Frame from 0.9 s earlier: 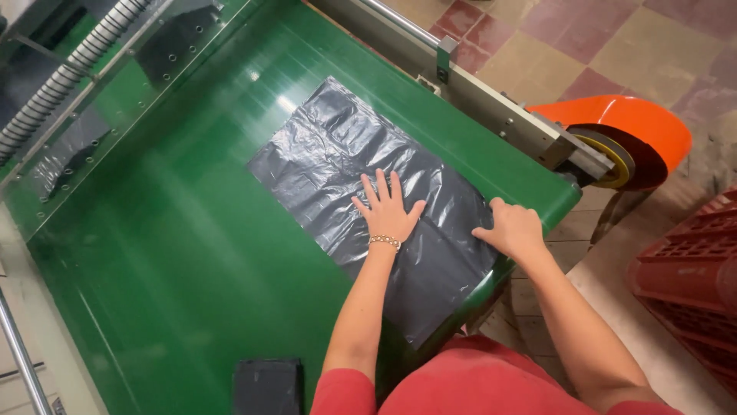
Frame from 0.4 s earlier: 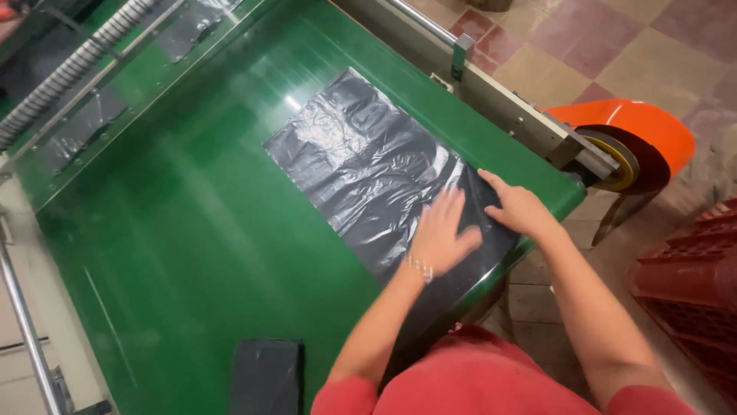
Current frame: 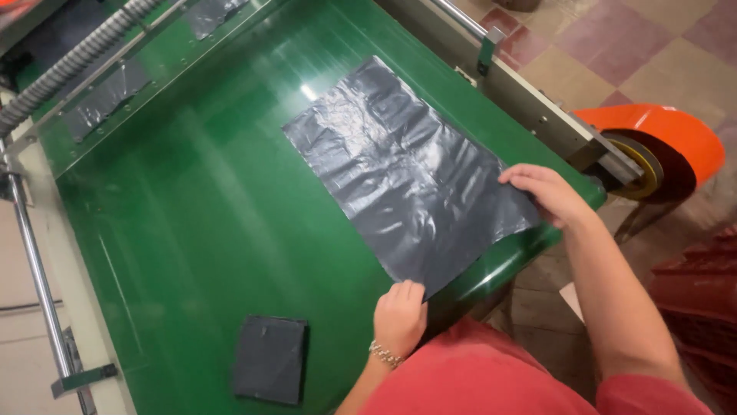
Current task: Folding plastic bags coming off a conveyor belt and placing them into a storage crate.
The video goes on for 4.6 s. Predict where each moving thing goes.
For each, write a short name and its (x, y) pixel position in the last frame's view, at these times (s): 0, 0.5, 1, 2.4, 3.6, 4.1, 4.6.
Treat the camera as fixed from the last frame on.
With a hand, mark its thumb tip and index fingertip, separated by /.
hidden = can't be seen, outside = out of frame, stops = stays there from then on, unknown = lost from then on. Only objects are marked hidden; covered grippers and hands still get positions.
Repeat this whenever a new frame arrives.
dark gray plastic bag: (405, 179) (391, 189) (391, 181) (391, 204) (423, 207) (340, 293) (274, 343)
left hand: (425, 303)/(420, 300) (328, 204)/(323, 200) (318, 161)/(311, 162) (368, 261)/(359, 249) (394, 196)/(378, 197) (306, 313)/(290, 314) (246, 336)/(232, 345)
right hand: (513, 182)/(501, 182) (453, 154)/(444, 146) (394, 123)/(394, 94) (447, 211)/(438, 202) (443, 218)/(440, 214) (370, 284)/(367, 250) (295, 335)/(294, 317)

